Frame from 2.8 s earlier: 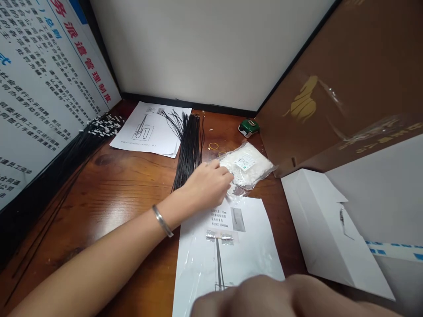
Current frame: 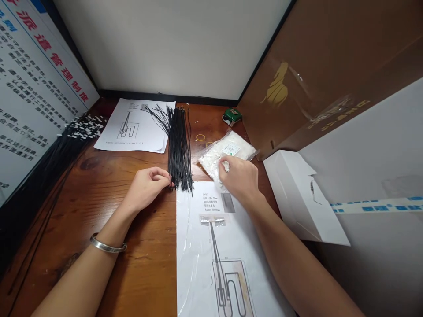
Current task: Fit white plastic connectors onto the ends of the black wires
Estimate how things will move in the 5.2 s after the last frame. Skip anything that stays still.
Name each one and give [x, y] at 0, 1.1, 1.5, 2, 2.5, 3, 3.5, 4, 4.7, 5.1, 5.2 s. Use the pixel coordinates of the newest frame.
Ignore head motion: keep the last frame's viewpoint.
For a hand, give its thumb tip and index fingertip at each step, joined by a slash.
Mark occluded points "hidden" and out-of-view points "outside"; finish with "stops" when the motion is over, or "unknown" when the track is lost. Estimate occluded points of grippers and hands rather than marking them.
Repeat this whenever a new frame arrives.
thin black wire: hidden hidden hidden hidden hidden hidden hidden [177, 189] [171, 194] [168, 197] [168, 205]
small white plastic connector: hidden [225, 159] [192, 173] [184, 179] [186, 177] [192, 173] [191, 174] [185, 178] [179, 184] [168, 205] [166, 209]
left hand: [169, 180]/[171, 182] [173, 179]/[172, 183] [180, 184]/[174, 194] [183, 181]/[184, 184] [171, 172]/[174, 174] [171, 178]/[168, 184] [170, 178]/[169, 183] [177, 175]/[175, 183] [173, 193]/[158, 197] [176, 172]/[173, 188] [180, 177]/[176, 190]
right hand: [223, 164]/[221, 163] [227, 162]/[225, 163] [200, 174]/[197, 178] [190, 181]/[186, 185] [191, 180]/[186, 182] [198, 175]/[190, 176] [196, 178]/[192, 180] [189, 179]/[187, 181] [187, 183]/[184, 183] [174, 203]/[172, 207] [173, 208]/[170, 211]

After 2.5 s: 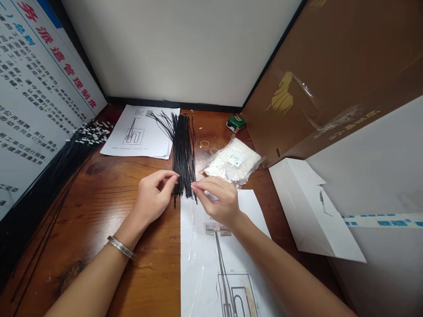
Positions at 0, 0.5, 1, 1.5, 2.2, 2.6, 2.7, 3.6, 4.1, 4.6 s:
thin black wire: hidden hidden hidden [182, 197] [176, 201] [173, 204] [173, 212] [177, 230] [183, 214] [180, 233]
small white plastic connector: [192, 184] [197, 180] [196, 182] [190, 185] [184, 191] [173, 213] [171, 217] [174, 218] [192, 187] [183, 198]
left hand: [176, 179]/[178, 180] [176, 185]/[172, 191] [174, 184]/[173, 189] [182, 182]/[180, 191] [178, 200]/[163, 204] [181, 179]/[178, 195] [185, 184]/[180, 198] [184, 187]/[183, 196] [192, 193]/[190, 205] [188, 185]/[188, 188]
right hand: [197, 187]/[191, 189] [203, 183]/[195, 184] [202, 185]/[197, 187] [194, 186]/[192, 189] [192, 191]/[190, 190] [179, 212]/[177, 215] [178, 216]/[176, 220] [180, 217]/[177, 220] [195, 188]/[191, 187] [186, 199]/[184, 202]

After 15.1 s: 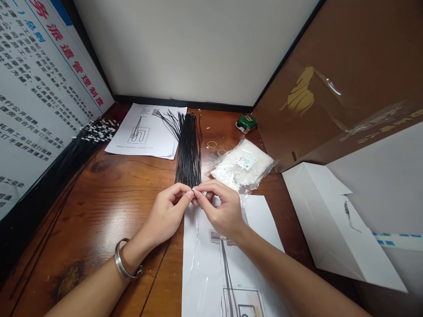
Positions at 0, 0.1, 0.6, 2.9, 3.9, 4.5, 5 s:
thin black wire: [166, 248] [166, 249] [79, 245] [36, 212] stops
small white plastic connector: [194, 189] [194, 189] [139, 173] hidden hidden hidden hidden
thin black wire: hidden hidden hidden [190, 193] [203, 211] [207, 220] [200, 213]
left hand: [194, 191]/[195, 200] [194, 190]/[196, 200] [130, 179]/[138, 177] [190, 189]/[190, 195] [204, 192]/[202, 215] [210, 200]/[211, 226] [208, 203]/[210, 214]
right hand: [198, 192]/[194, 195] [199, 190]/[195, 192] [215, 178]/[213, 180] [256, 224]/[231, 259] [205, 185]/[192, 180] [208, 184]/[196, 172] [208, 189]/[203, 173]

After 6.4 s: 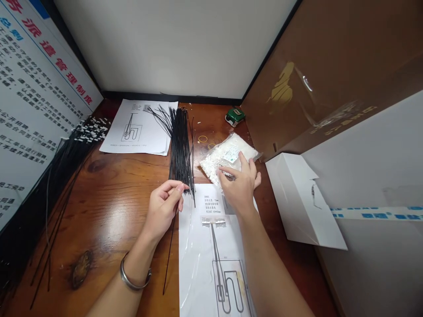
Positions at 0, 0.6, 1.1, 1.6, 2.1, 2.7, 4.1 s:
thin black wire: [172, 231] [178, 233] [179, 228] [182, 201] [173, 208] [185, 208] [165, 238]
small white plastic connector: hidden [219, 167] [222, 163] [195, 176] [199, 176] [199, 178] [188, 184]
left hand: [187, 184]/[188, 190] [187, 185]/[189, 189] [190, 188]/[187, 193] [191, 192]/[194, 192] [191, 190]/[194, 190] [193, 193]/[193, 209] [179, 182]/[181, 180]
right hand: [219, 172]/[217, 169] [220, 170]/[217, 171] [221, 170]/[219, 168] [197, 178]/[196, 178] [199, 177]/[199, 177] [200, 180]/[200, 179] [190, 184]/[190, 183]

